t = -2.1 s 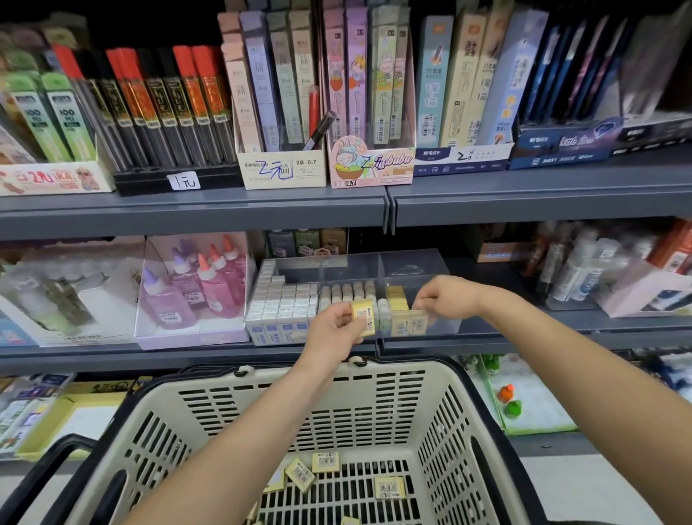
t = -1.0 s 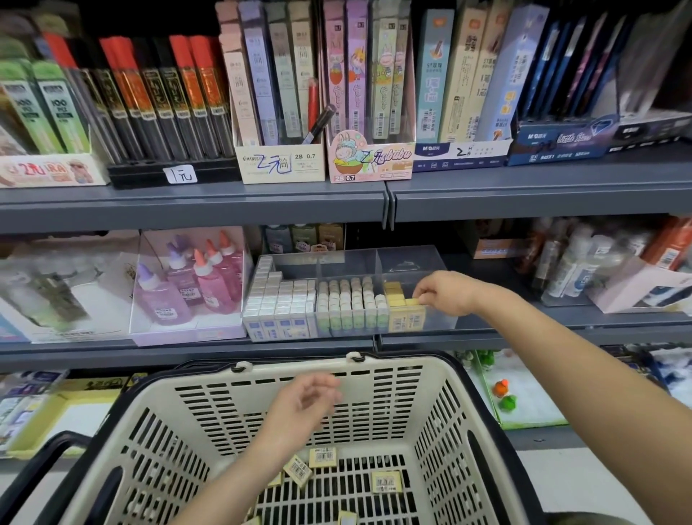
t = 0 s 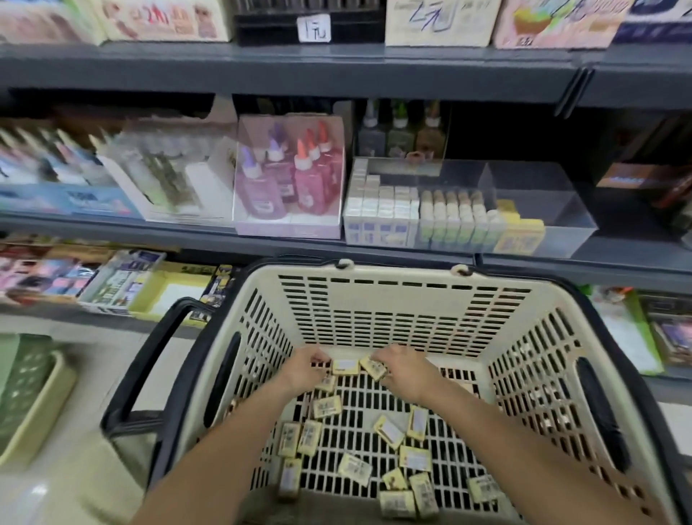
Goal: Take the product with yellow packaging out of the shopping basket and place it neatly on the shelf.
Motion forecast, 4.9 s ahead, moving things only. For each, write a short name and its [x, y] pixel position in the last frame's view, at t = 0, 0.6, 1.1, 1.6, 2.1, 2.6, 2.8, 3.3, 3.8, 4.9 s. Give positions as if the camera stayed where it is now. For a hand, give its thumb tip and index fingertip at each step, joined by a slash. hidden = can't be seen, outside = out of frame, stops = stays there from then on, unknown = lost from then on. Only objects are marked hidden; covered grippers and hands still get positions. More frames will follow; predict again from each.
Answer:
yellow eraser: [346, 366] [346, 366] [346, 366] [346, 366] [341, 364] [357, 371] [374, 348] [477, 276] [529, 211] hidden
yellow eraser: [374, 367] [374, 367] [372, 366] [364, 365] [306, 349] [323, 353] [344, 341] [423, 268] [453, 228] [557, 182]
yellow eraser: [327, 382] [338, 399] [340, 384] [340, 382] [323, 370] [336, 376] [354, 365] [418, 295] [443, 259] [450, 236]
left hand: [321, 373]/[327, 364] [337, 399]/[329, 388] [342, 377]/[338, 371] [345, 373]/[344, 372] [332, 361]/[322, 350] [348, 369]/[343, 355] [369, 359]/[366, 343] [449, 296]/[441, 269] [485, 247]/[468, 228] [484, 213]/[496, 218]
right hand: [381, 376]/[371, 354] [388, 384]/[386, 357] [366, 374]/[374, 350] [354, 377]/[361, 345] [349, 372]/[343, 345] [362, 376]/[359, 367] [379, 339]/[375, 348] [489, 273]/[478, 265] [535, 206]/[529, 200] [568, 176]/[568, 169]

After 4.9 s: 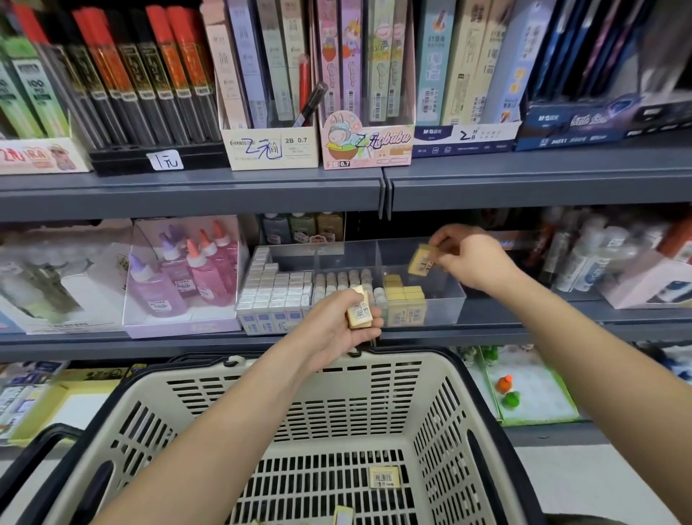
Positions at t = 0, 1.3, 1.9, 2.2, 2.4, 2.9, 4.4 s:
yellow eraser: [359, 310] [420, 264] hidden hidden hidden hidden hidden
yellow eraser: hidden [363, 307] [349, 312] [370, 313] [394, 312] [435, 305] [438, 310]
left hand: [362, 295]/[376, 297] [363, 302]/[366, 294] [351, 310]/[354, 299] [370, 316]/[368, 301] [391, 318]/[387, 306] [351, 351]/[357, 345] [247, 455]/[253, 454]
right hand: [432, 254]/[430, 248] [435, 253]/[426, 251] [422, 274]/[416, 274] [377, 290]/[376, 289] [392, 304]/[392, 300] [433, 291]/[430, 291] outside

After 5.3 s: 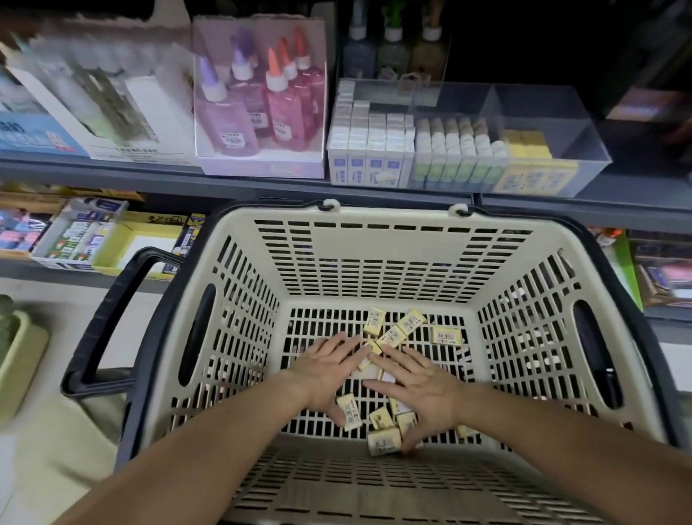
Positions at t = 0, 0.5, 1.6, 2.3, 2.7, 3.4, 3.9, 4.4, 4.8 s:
yellow eraser: [466, 431] [466, 431] [464, 420] [429, 345] [419, 364] [407, 350] [371, 344] [371, 329] [410, 277]
yellow eraser: [328, 365] [353, 332] hidden hidden [344, 331] stops
yellow eraser: hidden [391, 364] [378, 341] stops
yellow eraser: hidden [413, 366] [408, 343] [408, 343] [408, 343] [408, 343] [399, 329] [404, 314] [464, 268]
yellow eraser: [349, 411] [376, 391] [325, 387] [325, 387] [325, 387] [348, 365] [350, 347] [352, 330] [384, 280]
yellow eraser: [400, 404] [395, 371] stops
yellow eraser: [409, 427] [403, 401] stops
yellow eraser: [384, 441] [384, 441] [384, 441] [384, 441] [384, 441] [397, 353] [361, 346] [361, 330] [396, 280]
left hand: [348, 420]/[368, 340] [371, 407]/[389, 355] [360, 366]/[378, 331] [369, 366]/[370, 315] [340, 349]/[326, 340] [368, 348]/[364, 349] [378, 334]/[373, 329] [384, 313]/[376, 305] [423, 262]/[415, 252]
right hand: [392, 442]/[362, 369] [429, 428]/[409, 339] [467, 420]/[464, 396] [429, 357]/[428, 339] [421, 379]/[420, 363] [399, 366]/[417, 359] [387, 343]/[395, 327] [405, 320]/[408, 320] [458, 264]/[450, 254]

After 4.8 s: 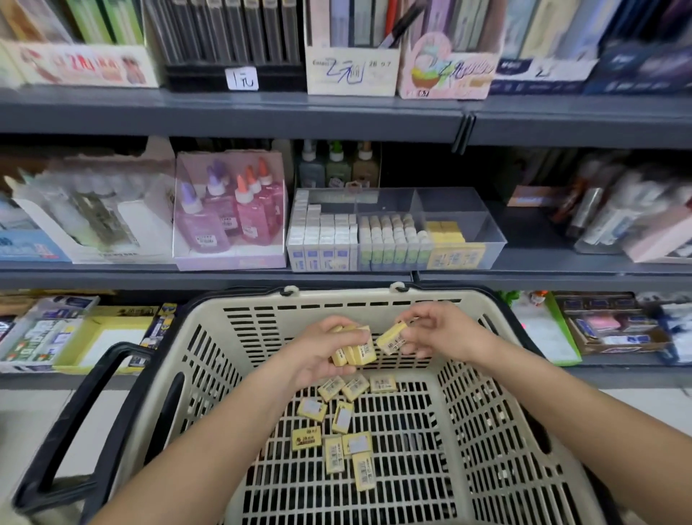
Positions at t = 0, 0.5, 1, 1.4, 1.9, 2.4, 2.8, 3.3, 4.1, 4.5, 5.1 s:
yellow eraser: [362, 349] [422, 270] [427, 265] [439, 259] [472, 244] [468, 232] hidden hidden hidden hidden hidden
yellow eraser: [393, 338] [509, 228] [483, 233] hidden hidden hidden hidden hidden hidden hidden hidden
yellow eraser: [341, 353] [400, 274] [406, 271] [419, 263] [440, 254] [417, 254] [418, 250] [432, 249] [420, 244] [425, 245] [486, 203]
yellow eraser: [351, 352] [409, 274] [415, 269] [427, 262] [449, 252] [429, 251] [437, 247] [480, 213] [467, 229] [465, 226] hidden
left hand: [373, 334]/[367, 325] [431, 257]/[422, 251] [433, 252]/[425, 247] [450, 244]/[437, 239] [465, 238]/[457, 236] [435, 250]/[428, 233] [441, 246]/[432, 237] [438, 235]/[439, 231] [421, 250]/[425, 238] [425, 253]/[429, 238] [420, 249]/[424, 240]
right hand: [403, 333]/[396, 325] [500, 238]/[498, 230] [472, 238]/[465, 236] [461, 228]/[452, 220] [472, 235]/[469, 226] [468, 229]/[463, 225] [466, 222]/[459, 220] [489, 202]/[485, 198] [473, 219]/[461, 227] [467, 220]/[461, 222] [497, 199]/[491, 192]

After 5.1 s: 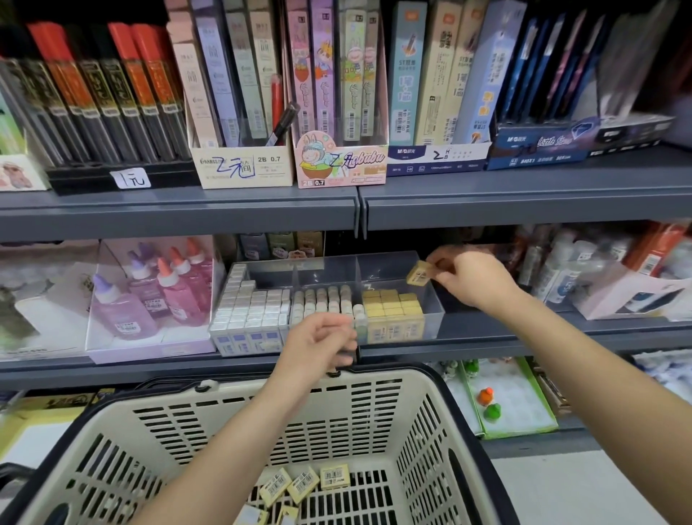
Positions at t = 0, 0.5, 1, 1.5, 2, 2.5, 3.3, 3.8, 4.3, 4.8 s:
yellow eraser: [419, 273] [412, 289] hidden hidden hidden hidden hidden hidden hidden hidden
yellow eraser: hidden hidden hidden hidden outside outside outside [258, 521] outside outside
yellow eraser: hidden hidden hidden hidden outside outside outside [281, 517] [273, 509] [260, 524]
left hand: [347, 330]/[352, 320] [309, 424]/[318, 419] [293, 436]/[302, 436] [285, 444]/[294, 445] [268, 463]/[274, 467] outside/[280, 524] outside outside/[276, 505] [286, 507]/[294, 511] outside
right hand: [430, 268]/[426, 259] [414, 284]/[415, 282] [428, 283]/[419, 286] [433, 297]/[418, 292] [324, 428]/[321, 420] outside outside outside/[281, 502] outside/[278, 504] outside

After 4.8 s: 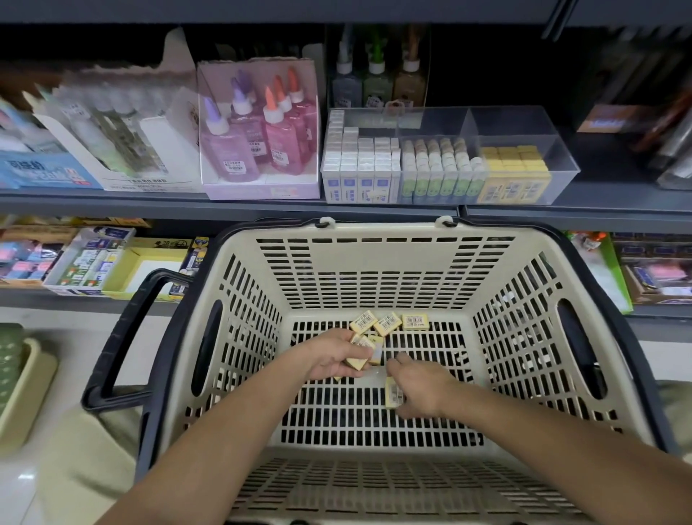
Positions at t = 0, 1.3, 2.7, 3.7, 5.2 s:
yellow eraser: [415, 322] [405, 315] [490, 136] hidden hidden
yellow eraser: [358, 357] [373, 293] [431, 149] [421, 144] [438, 139]
yellow eraser: [362, 343] [390, 295] [451, 156] [485, 133] [483, 141]
yellow eraser: [394, 392] hidden [443, 150] [444, 143] [503, 101]
left hand: [374, 356]/[375, 350] [400, 308]/[391, 288] [459, 170]/[442, 146] [440, 153]/[429, 136] [435, 145]/[441, 133]
right hand: [396, 411]/[388, 373] [420, 313]/[421, 298] [485, 115]/[481, 130] [496, 126]/[487, 130] [517, 93]/[506, 95]

